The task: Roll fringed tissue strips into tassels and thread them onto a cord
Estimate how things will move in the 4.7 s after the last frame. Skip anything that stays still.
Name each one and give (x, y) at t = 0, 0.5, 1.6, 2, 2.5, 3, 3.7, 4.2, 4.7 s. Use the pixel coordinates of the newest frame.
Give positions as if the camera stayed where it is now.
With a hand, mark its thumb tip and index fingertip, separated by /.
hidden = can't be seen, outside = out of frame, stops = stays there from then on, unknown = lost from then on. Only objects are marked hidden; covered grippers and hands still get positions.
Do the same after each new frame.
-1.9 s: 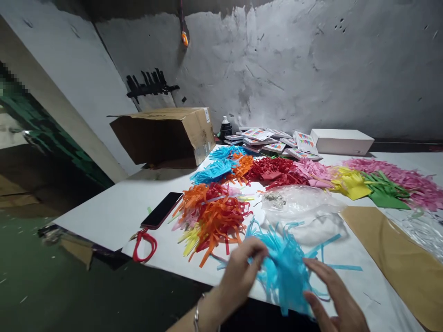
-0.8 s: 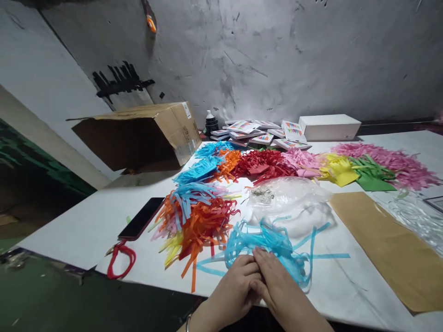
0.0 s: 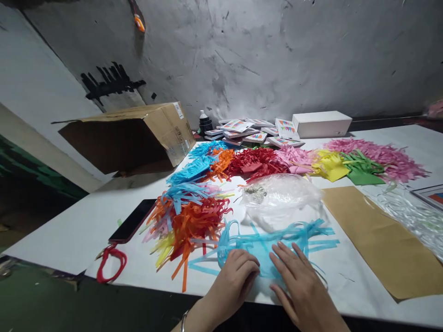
light blue fringed tissue sheet (tassel): (267, 251) (270, 260) (274, 259) (267, 254) (264, 251) (274, 257) (268, 246) (275, 250) (268, 251)
left hand: (254, 271)/(259, 277) (253, 277)/(260, 288) (254, 273)/(266, 281) (260, 271)/(267, 276) (273, 279)/(274, 264) (267, 278)/(277, 270) (269, 287)/(276, 264) (261, 273)/(276, 266) (193, 223)/(195, 212)
right hand: (281, 278)/(269, 258) (330, 252)/(320, 236) (334, 265)/(321, 239) (287, 275)/(273, 266) (277, 276)/(275, 262) (302, 281)/(291, 268) (276, 279)/(271, 265) (297, 272)/(292, 256) (290, 273)/(277, 266)

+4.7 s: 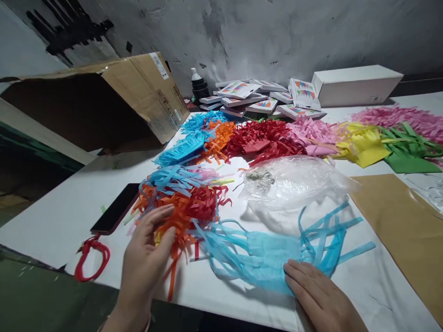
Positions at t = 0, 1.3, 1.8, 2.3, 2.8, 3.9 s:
light blue fringed tissue sheet (tassel): (276, 259) (279, 245) (279, 258) (275, 256) (274, 263) (273, 267)
left hand: (175, 225)/(178, 210) (269, 248)/(264, 236) (267, 266)/(269, 267) (255, 248)/(254, 257) (265, 261)/(269, 263) (261, 260)/(265, 267)
right hand: (305, 295)/(286, 280) (291, 269)/(276, 257) (303, 270)/(289, 265) (296, 245)/(297, 256) (280, 265)/(276, 268) (293, 278)/(278, 274)

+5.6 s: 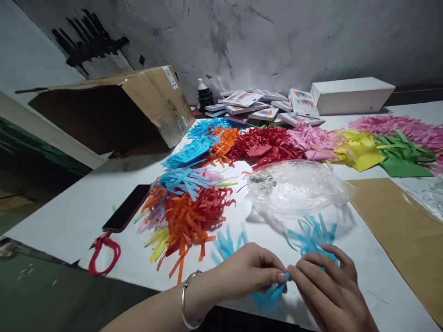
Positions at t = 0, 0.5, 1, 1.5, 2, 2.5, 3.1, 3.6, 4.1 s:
light blue fringed tissue sheet (tassel): (289, 273) (283, 271) (297, 247) (306, 233) (307, 237) (297, 260) (294, 298) (275, 296) (213, 236)
left hand: (292, 278)/(287, 286) (290, 283)/(280, 281) (284, 221)/(289, 210) (285, 194)/(292, 195) (294, 196)/(296, 197) (293, 219)/(286, 222) (290, 269)/(285, 269) (287, 276)/(275, 273) (175, 208)/(182, 209)

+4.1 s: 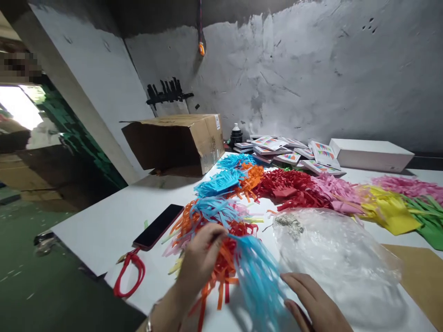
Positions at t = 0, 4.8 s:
light blue fringed tissue sheet (tassel): (256, 275) (248, 244)
right hand: (288, 300)/(280, 278) outside

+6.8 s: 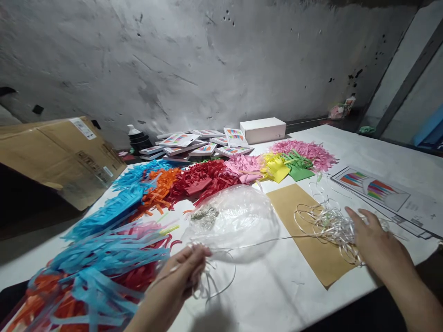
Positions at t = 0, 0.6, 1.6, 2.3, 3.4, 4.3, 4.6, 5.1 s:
white ribbon cord: (332, 226) (342, 235) (300, 226) (285, 237) (287, 236) (285, 236) stops
thin red threading needle: hidden hidden hidden hidden (211, 315) (206, 328) outside outside
left hand: (209, 247)/(207, 259) (230, 275)/(227, 297) (213, 257)/(225, 272) (186, 309)/(223, 278) (210, 330)/outside outside outside outside
right hand: (352, 228)/(342, 213) (292, 261)/(289, 273) (302, 227)/(293, 209) outside unknown

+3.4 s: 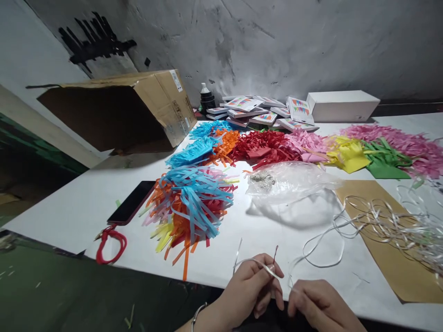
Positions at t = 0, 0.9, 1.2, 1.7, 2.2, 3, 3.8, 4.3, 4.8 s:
thin red threading needle: (276, 254) (275, 260) (276, 265) (280, 268) (285, 273) (292, 300) (287, 302) (290, 307) (291, 302)
left hand: (279, 264)/(280, 276) (271, 264)/(275, 288) (272, 270)/(274, 296) (274, 273)/(278, 297) (283, 281)/(274, 307) (286, 312)/outside (290, 311)/outside (288, 302)/outside (285, 294)/(276, 329)

